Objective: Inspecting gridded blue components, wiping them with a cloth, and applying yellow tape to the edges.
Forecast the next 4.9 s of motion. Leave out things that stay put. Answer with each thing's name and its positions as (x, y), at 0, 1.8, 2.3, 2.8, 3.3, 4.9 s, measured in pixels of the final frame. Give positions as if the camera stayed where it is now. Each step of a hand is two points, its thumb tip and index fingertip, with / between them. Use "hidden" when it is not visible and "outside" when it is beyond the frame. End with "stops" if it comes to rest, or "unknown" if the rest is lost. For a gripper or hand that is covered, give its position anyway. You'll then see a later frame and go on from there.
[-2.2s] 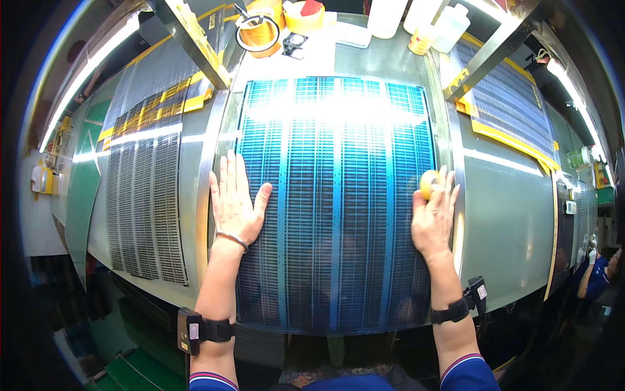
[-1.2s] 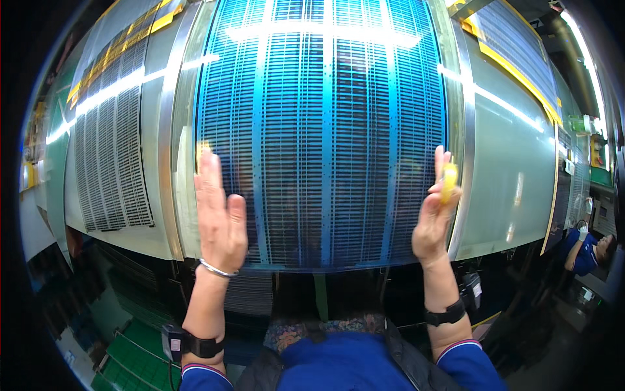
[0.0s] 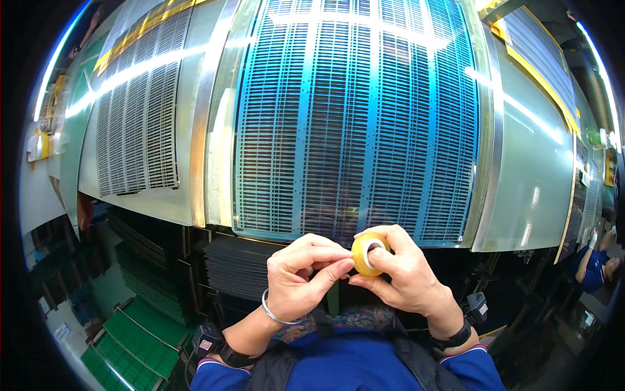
small yellow tape roll: (370, 253) (442, 192) (483, 199) (466, 204) (461, 201) (457, 217)
blue gridded panel with film: (353, 117) (353, 117) (356, 114) (357, 111) (359, 115) (398, 123)
left hand: (347, 265)/(348, 255) (244, 181)/(209, 151) (235, 178)/(193, 148) (232, 179)/(197, 152) (394, 232)/(379, 181) (339, 172)/(336, 135)
right hand: (349, 283)/(367, 261) (421, 191)/(438, 194) (467, 188)/(481, 201) (455, 188)/(460, 196) (454, 188)/(461, 197) (430, 227)/(452, 219)

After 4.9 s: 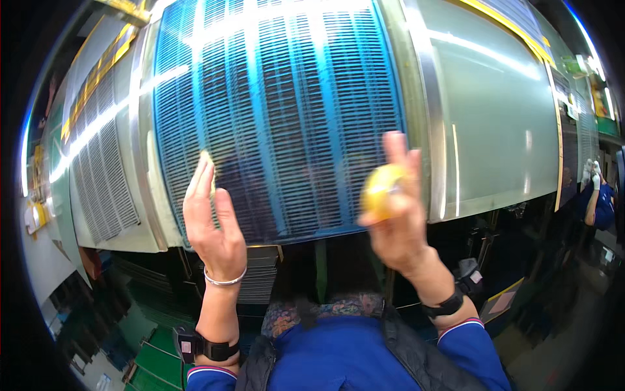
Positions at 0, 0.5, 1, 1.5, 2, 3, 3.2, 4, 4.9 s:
small yellow tape roll: (385, 191) (403, 176) (306, 274) (295, 276) (332, 221) (422, 189) (421, 187) (397, 195) (396, 201)
blue gridded panel with film: (273, 112) (274, 125) (277, 125) (277, 125) (277, 125) (277, 125) (279, 121) (275, 123) (279, 108)
left hand: (225, 182)/(209, 151) (197, 224)/(176, 200) (277, 281)/(279, 267) (279, 291)/(272, 284) (200, 238)/(198, 244) (190, 217)/(154, 202) (187, 216)/(153, 202) (338, 243)/(300, 196) (373, 184)/(360, 183)
right hand: (356, 208)/(374, 196) (391, 189)/(398, 185) (294, 294)/(303, 279) (288, 308)/(296, 283) (327, 229)/(343, 230) (399, 187)/(416, 190) (400, 182)/(420, 190) (388, 183)/(396, 191) (387, 200)/(391, 202)

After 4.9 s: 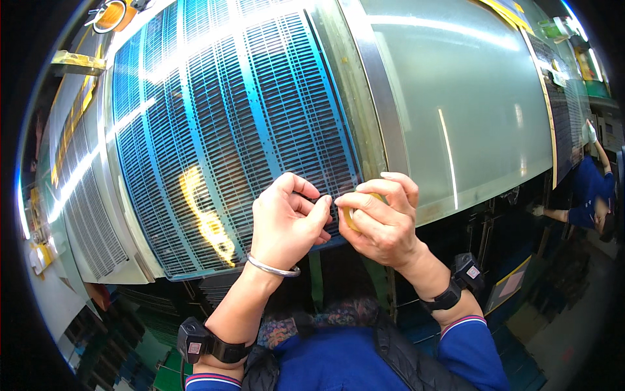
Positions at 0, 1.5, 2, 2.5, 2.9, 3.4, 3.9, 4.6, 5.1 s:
small yellow tape roll: (357, 212) (344, 186) (370, 257) (370, 252) (339, 251) (243, 256) (269, 252) (316, 252) (272, 164)
blue gridded panel with film: (220, 137) (221, 117) (231, 137) (232, 140) (235, 138) (235, 133) (253, 122) (253, 101) (265, 91)
left hand: (329, 197)/(316, 197) (281, 266)/(265, 234) (275, 260)/(254, 223) (282, 262)/(260, 222) (212, 279)/(186, 262) (208, 282)/(182, 264) (205, 283)/(187, 272) (183, 264)/(191, 271) (188, 264)/(202, 268)
right hand: (347, 213)/(351, 214) (331, 210)/(352, 193) (351, 282)/(372, 262) (352, 276)/(375, 254) (326, 280)/(342, 250) (245, 279)/(244, 253) (265, 270)/(270, 253) (303, 267)/(311, 258) (262, 182)/(261, 172)

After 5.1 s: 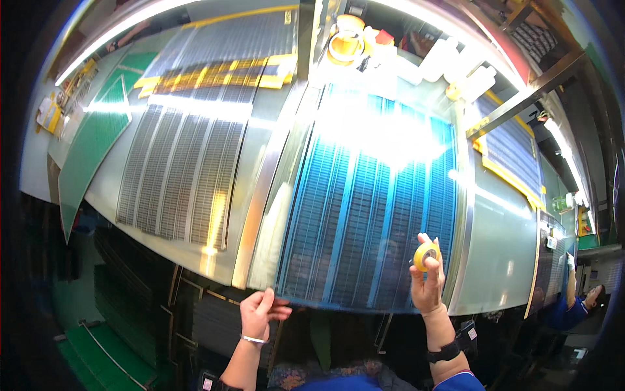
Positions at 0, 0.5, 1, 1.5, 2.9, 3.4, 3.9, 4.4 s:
small yellow tape roll: (427, 257) (458, 227) (459, 227) (466, 223) (432, 269) (431, 269) (399, 274) (477, 260)
small black folding magnifier: hidden (376, 63) (374, 71) (246, 170) (289, 280) (289, 281) (302, 258) (366, 75)
left hand: (269, 289)/(276, 298) (310, 164)/(307, 157) (361, 77)/(363, 66) (237, 186)/(223, 162) (298, 302)/(276, 268) (297, 303)/(276, 268) (288, 273)/(287, 246) (362, 85)/(343, 75)
right hand: (410, 263)/(420, 258) (445, 235)/(450, 234) (442, 241)/(449, 228) (459, 229)/(460, 223) (405, 285)/(402, 275) (405, 285)/(402, 275) (376, 290)/(388, 280) (457, 272)/(463, 264)

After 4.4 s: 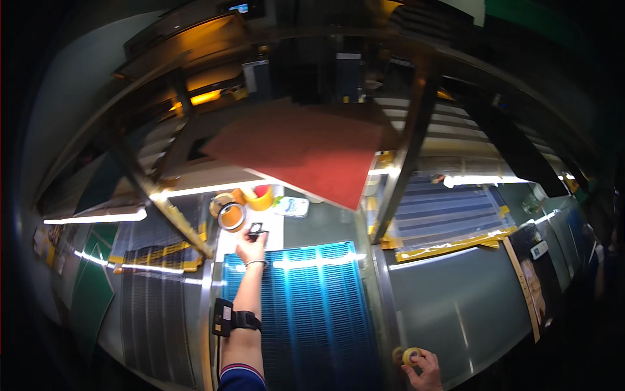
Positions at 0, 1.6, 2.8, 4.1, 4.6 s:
small yellow tape roll: (412, 357) hidden (389, 297) stops
left hand: (266, 233)/(248, 230) outside (186, 366)/(178, 360) unknown
right hand: (403, 367)/(409, 358) outside (387, 385)/(393, 363) outside outside

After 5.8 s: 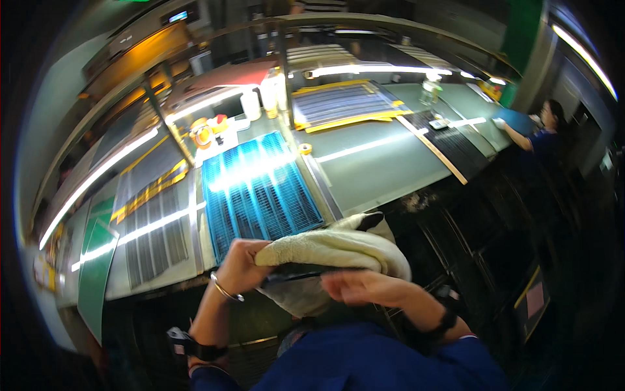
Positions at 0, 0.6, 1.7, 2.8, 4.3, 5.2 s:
dark quilted vest with cream lining: (332, 262) (296, 365) (250, 342) outside (205, 328) (321, 349)
left hand: (282, 263)/(284, 254) outside/(257, 376) (208, 383)/(200, 356) unknown
right hand: (342, 295)/(320, 277) (373, 321)/(332, 319) (269, 254)/(249, 234) (269, 352)/(217, 342) (235, 342)/(208, 305) (346, 331)/(337, 316)

